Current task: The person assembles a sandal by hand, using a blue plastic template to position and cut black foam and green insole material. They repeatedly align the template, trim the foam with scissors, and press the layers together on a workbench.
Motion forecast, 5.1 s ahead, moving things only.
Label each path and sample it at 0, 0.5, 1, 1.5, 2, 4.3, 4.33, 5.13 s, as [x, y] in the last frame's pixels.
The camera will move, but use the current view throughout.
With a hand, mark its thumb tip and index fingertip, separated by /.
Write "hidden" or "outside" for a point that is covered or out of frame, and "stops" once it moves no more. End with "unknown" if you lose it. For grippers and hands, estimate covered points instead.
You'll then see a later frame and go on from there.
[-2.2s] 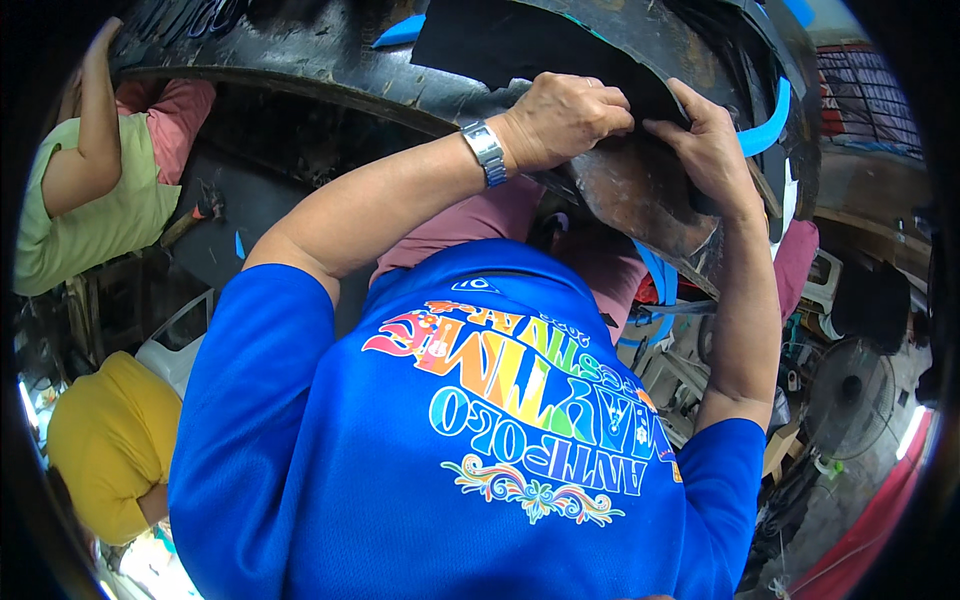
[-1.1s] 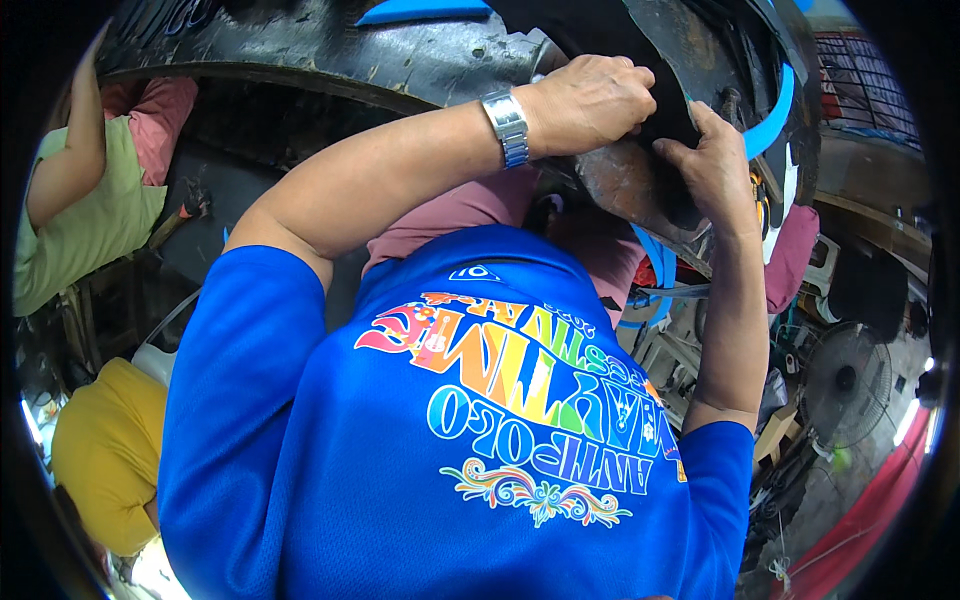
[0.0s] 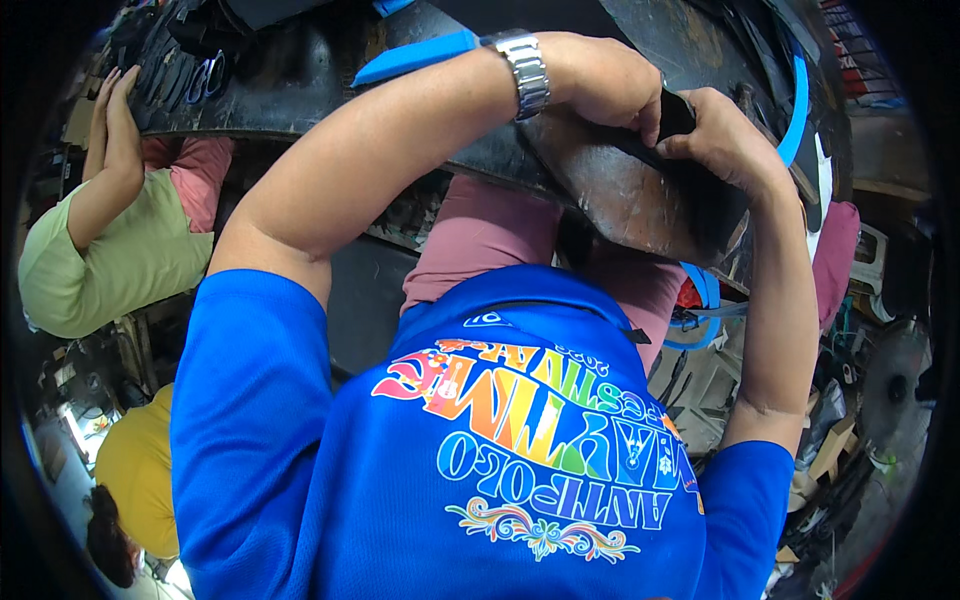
black sheet with green lining: [660, 97] [630, 84] [644, 97] [634, 96] [560, 114] [539, 103] stops
long blue foam strip: [799, 112] [799, 112] [799, 112] [799, 112] [800, 208] [764, 156] [763, 155] [779, 173]
yellow and black scissors: [791, 213] [791, 213] [791, 213] [791, 213] [791, 213] [732, 252] [731, 252] [742, 229]
left hand: [632, 126]/[646, 133] [635, 167]/[635, 152] [635, 170]/[646, 159] [637, 178]/[652, 168] [607, 192]/[616, 183] [655, 168]/[664, 144] [655, 168]/[664, 143] [662, 163]/[666, 135]
right hand: [661, 152]/[662, 125] [670, 188]/[672, 155] [671, 178]/[664, 144] [668, 169]/[673, 141] [643, 250]/[646, 210] [734, 297]/[728, 236] [733, 298]/[727, 236] [735, 265]/[746, 222]

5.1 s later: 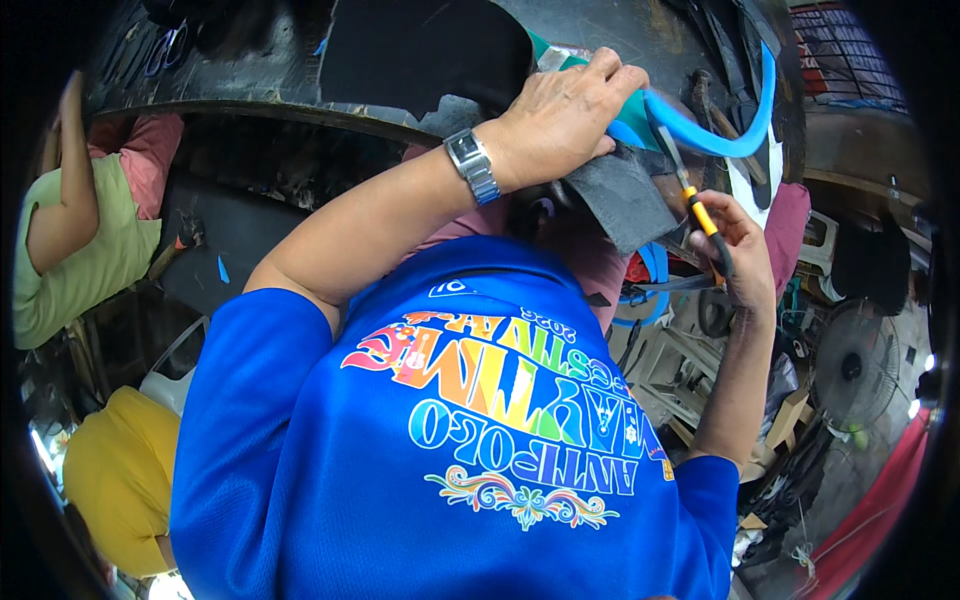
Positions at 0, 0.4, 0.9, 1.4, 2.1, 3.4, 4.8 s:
black sheet with green lining: [502, 78] [516, 57] [500, 54] [525, 67] [521, 56] [553, 57] [563, 44]
long blue foam strip: [735, 147] [754, 104] stops
yellow and black scissors: [694, 202] [732, 200] stops
left hand: [616, 137]/[622, 110] [556, 166]/[579, 123] [558, 97]/[586, 101] [583, 101]/[592, 87] [570, 132]/[579, 116] [573, 17]/[572, 5] [570, 117]/[574, 103]
right hand: [687, 236]/[697, 197] [735, 228]/[742, 204] [608, 128]/[601, 119] [617, 96]/[604, 113] [598, 126]/[589, 81] [579, 84]/[566, 51] [576, 77]/[572, 51]

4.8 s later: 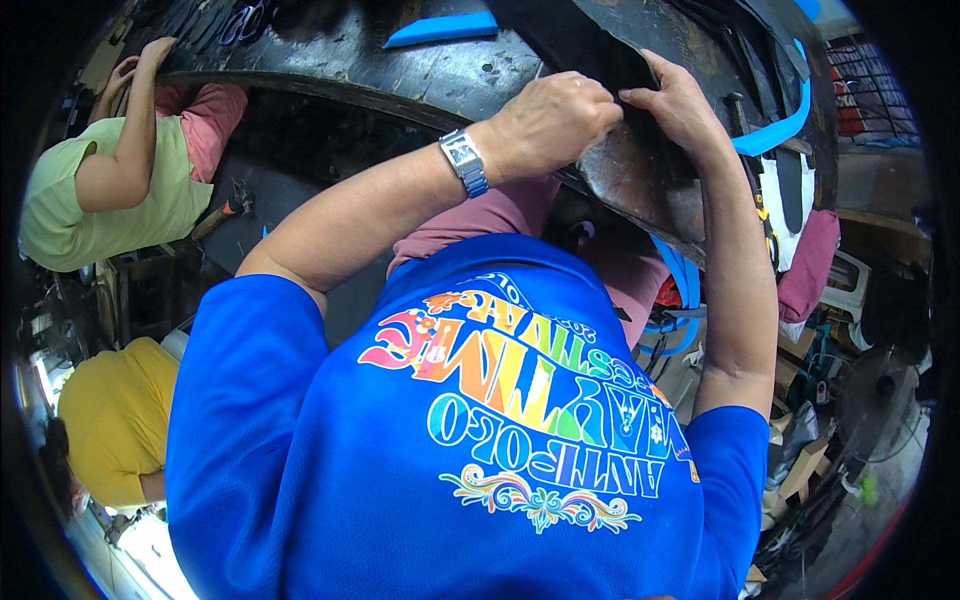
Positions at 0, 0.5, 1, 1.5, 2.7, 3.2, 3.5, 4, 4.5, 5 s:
black sheet with green lining: [607, 60] [600, 60] [591, 58] [592, 54] [627, 80] [623, 75] [621, 71] [617, 67] [638, 78] [639, 80]
left hand: [612, 128]/[616, 115] [592, 121]/[614, 105] [575, 117]/[605, 98] [588, 118]/[609, 100] [588, 135]/[615, 111] [586, 139]/[616, 111] [590, 137]/[619, 110] [605, 135]/[629, 121] [625, 133]/[638, 127] [634, 137]/[648, 134]
right hand: [619, 92]/[617, 69] [622, 96]/[618, 67] [621, 99]/[619, 67] [621, 103]/[619, 72] [640, 120]/[640, 102] [644, 123]/[638, 99] [644, 122]/[638, 105] [657, 118]/[652, 93] [660, 145]/[658, 125] [665, 145]/[661, 127]

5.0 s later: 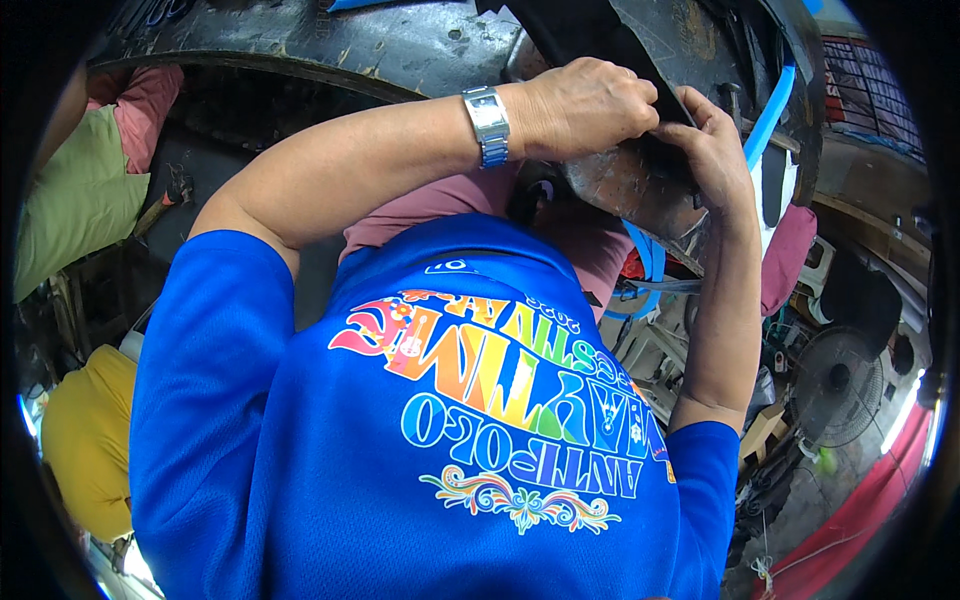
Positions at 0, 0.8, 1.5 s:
left hand: [620, 119]/[636, 116] [621, 121]/[648, 121] [628, 138]/[657, 137]
right hand: [653, 130]/[650, 108] [656, 141]/[656, 102] [664, 158]/[658, 109]

